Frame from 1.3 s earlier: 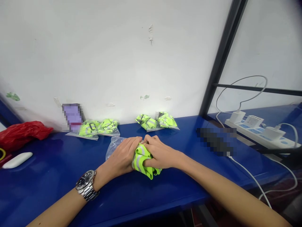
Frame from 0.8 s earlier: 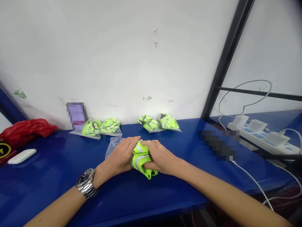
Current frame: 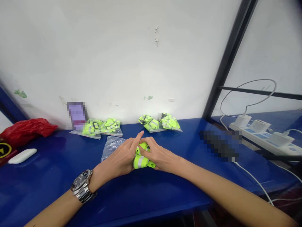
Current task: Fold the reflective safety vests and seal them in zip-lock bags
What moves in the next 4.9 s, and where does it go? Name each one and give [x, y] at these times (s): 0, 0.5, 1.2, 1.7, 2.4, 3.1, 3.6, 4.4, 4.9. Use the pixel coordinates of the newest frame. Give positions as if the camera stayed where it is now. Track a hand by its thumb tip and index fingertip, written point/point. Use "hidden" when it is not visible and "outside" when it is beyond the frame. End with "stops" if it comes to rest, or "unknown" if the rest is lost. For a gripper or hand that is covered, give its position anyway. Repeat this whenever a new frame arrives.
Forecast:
neon yellow reflective vest: [142, 157] [144, 146] [149, 136] [149, 137] [150, 135] [148, 135] [146, 138] [148, 144] [146, 143]
clear zip-lock bag: [113, 148] [135, 146] [124, 128] [123, 131] [124, 133] [126, 133] [128, 143] [119, 144] [138, 129]
left hand: [135, 157]/[142, 133] [139, 152]/[141, 126] [136, 142]/[138, 142] [139, 144]/[138, 146] [140, 145]/[140, 150] [140, 142]/[137, 146] [146, 151]/[144, 157] [137, 151]/[145, 135] [137, 141]/[137, 140]
right hand: [154, 160]/[135, 148] [146, 154]/[139, 137] [149, 138]/[150, 136] [146, 142]/[145, 137] [148, 137]/[148, 135] [145, 142]/[146, 133] [146, 145]/[148, 133] [141, 152]/[143, 147] [152, 150]/[145, 138]

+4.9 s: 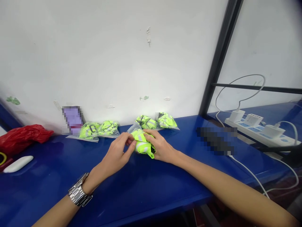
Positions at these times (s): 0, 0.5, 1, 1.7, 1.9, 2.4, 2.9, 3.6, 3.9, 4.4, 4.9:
neon yellow reflective vest: [143, 144] [141, 147] [142, 145] [144, 151] [145, 150] [144, 139] [142, 135] [142, 135] [140, 134] [138, 146] [140, 147]
clear zip-lock bag: [134, 131] [134, 133] [127, 135] [118, 144] [119, 145] [132, 134] [132, 130] [134, 130] [131, 131] [131, 144] [123, 141]
left hand: [133, 142]/[134, 141] [133, 145]/[134, 146] [137, 151]/[145, 145] [138, 157]/[141, 140] [140, 157]/[143, 138] [139, 149]/[139, 147] [132, 143]/[131, 149] [136, 148]/[138, 150] [139, 151]/[141, 153] [135, 152]/[135, 134] [142, 153]/[142, 136]
right hand: [149, 150]/[142, 138] [152, 151]/[137, 146] [149, 152]/[136, 145] [139, 149]/[140, 150] [140, 148]/[140, 149] [148, 134]/[149, 139] [143, 142]/[140, 140] [141, 142]/[142, 137] [141, 142]/[141, 140] [141, 148]/[136, 150] [140, 149]/[140, 150]

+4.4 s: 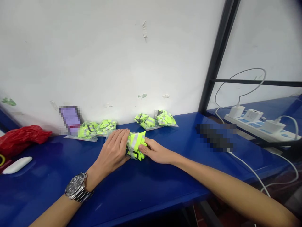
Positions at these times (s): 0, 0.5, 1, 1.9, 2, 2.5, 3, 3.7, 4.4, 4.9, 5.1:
neon yellow reflective vest: [135, 144] [137, 146] [137, 145] [139, 154] [140, 155] [139, 147] [136, 149] [131, 135] [135, 144] [135, 144] [136, 142]
clear zip-lock bag: [128, 143] [120, 140] [126, 143] [135, 153] [136, 153] [137, 146] [134, 149] [130, 135] [133, 140] stops
left hand: [133, 150]/[132, 132] [140, 151]/[139, 135] [137, 150]/[137, 134] [138, 153]/[145, 141] [136, 154]/[148, 142] [139, 150]/[138, 132] [141, 153]/[147, 141] [124, 138]/[120, 134] [115, 126]/[112, 128] [115, 123]/[117, 116] [115, 125]/[116, 124]
right hand: [138, 147]/[134, 149] [138, 148]/[138, 148] [138, 147]/[139, 145] [140, 144]/[148, 143] [144, 144]/[151, 144] [138, 142]/[140, 137] [139, 145]/[144, 143] [143, 142]/[136, 136] [148, 122]/[147, 125] [149, 119]/[142, 113] [150, 120]/[146, 122]

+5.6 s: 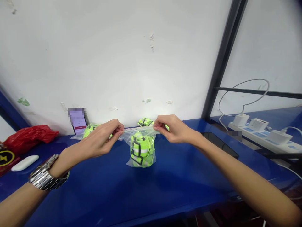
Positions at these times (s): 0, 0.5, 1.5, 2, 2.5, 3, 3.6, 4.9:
neon yellow reflective vest: [142, 149] [142, 150] [143, 156] [142, 155] [141, 149] [141, 153] stops
clear zip-lock bag: [141, 146] [141, 148] [143, 153] [143, 153] [141, 148] stops
left hand: [121, 132]/[120, 135] [126, 138]/[127, 137] [127, 140]/[128, 142] [130, 138]/[130, 141] [131, 138]/[128, 141] [135, 138]/[133, 139] [134, 138]/[132, 141] [126, 136]/[124, 140]
right hand: [157, 128]/[157, 131] [151, 134]/[152, 135] [154, 136]/[154, 139] [147, 136]/[150, 138] [148, 134]/[149, 136] [147, 136]/[147, 138] [142, 136]/[145, 139] [158, 134]/[154, 137]

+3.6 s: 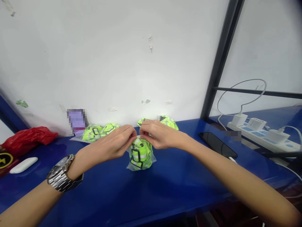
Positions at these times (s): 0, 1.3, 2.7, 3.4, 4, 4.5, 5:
neon yellow reflective vest: [141, 154] [143, 153] [128, 126] stops
clear zip-lock bag: [141, 153] [142, 151] [129, 128] stops
neon yellow reflective vest: [142, 123] [142, 123] [148, 126] [149, 134] stops
clear zip-lock bag: [142, 124] [142, 124] [148, 128] [148, 139] stops
left hand: [134, 139]/[132, 142] [126, 137]/[124, 141] [127, 135]/[132, 130] [144, 148]/[143, 154] [145, 150]/[143, 154] [143, 150]/[143, 157] [144, 153]/[146, 156]
right hand: [142, 137]/[145, 140] [158, 135]/[154, 138] [158, 135]/[155, 136] [147, 151]/[151, 158] [146, 154]/[147, 156] [146, 153]/[147, 158] [149, 154]/[152, 158]

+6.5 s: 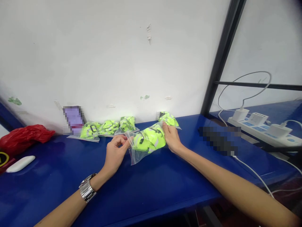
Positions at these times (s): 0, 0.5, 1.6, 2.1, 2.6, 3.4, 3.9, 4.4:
neon yellow reflective vest: [149, 139] [152, 145] [132, 158] [121, 156] [120, 156] [108, 162] [108, 150] [118, 142]
clear zip-lock bag: [145, 142] [150, 145] [147, 124] [144, 132] [143, 129] [151, 131] [151, 127] [151, 127]
left hand: [132, 139]/[125, 147] [141, 149]/[143, 142] [118, 163]/[112, 171] [109, 157]/[111, 147] [115, 157]/[111, 149] [107, 147]/[111, 138] [106, 128]/[107, 127] unknown
right hand: [163, 122]/[165, 133] [165, 121]/[166, 132] [146, 108]/[150, 113] [146, 111]/[147, 111] [158, 129]/[152, 130] [156, 137]/[148, 137] [117, 155]/[122, 137] [118, 141]/[135, 140]

